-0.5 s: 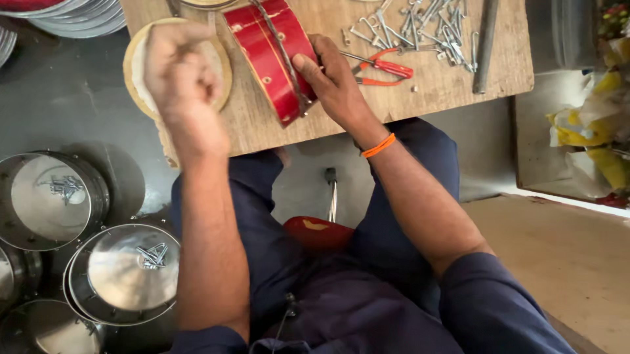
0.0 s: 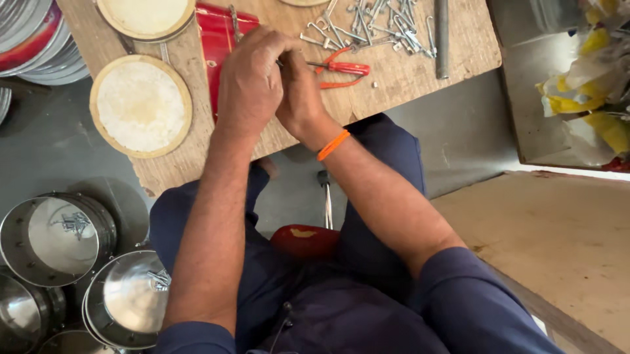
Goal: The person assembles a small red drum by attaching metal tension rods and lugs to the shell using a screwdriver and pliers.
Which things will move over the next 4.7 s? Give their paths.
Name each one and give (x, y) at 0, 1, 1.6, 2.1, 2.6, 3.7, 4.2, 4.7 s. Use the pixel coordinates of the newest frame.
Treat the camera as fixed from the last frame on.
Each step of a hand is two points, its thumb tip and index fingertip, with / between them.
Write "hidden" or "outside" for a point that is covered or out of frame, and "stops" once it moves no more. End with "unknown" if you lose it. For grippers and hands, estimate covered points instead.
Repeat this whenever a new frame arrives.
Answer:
red drum shell: (232, 57) (200, 91) (202, 86) (199, 91) (201, 92) (222, 83) (219, 92) (205, 119)
red-handled screwdriver: (336, 67) (336, 67) (309, 70) (280, 72) (272, 70) hidden hidden hidden
left hand: (274, 57)/(292, 39) (167, 69)/(183, 62) (166, 70)/(184, 58) (204, 87)/(194, 63) (204, 93)/(193, 62) (247, 111)/(234, 70) (152, 82)/(214, 51) (194, 81)/(230, 61)
right hand: (289, 46)/(263, 42) (319, 41)/(304, 34) (319, 59)/(314, 47) (295, 89)/(291, 76) (288, 86)/(279, 70) unknown

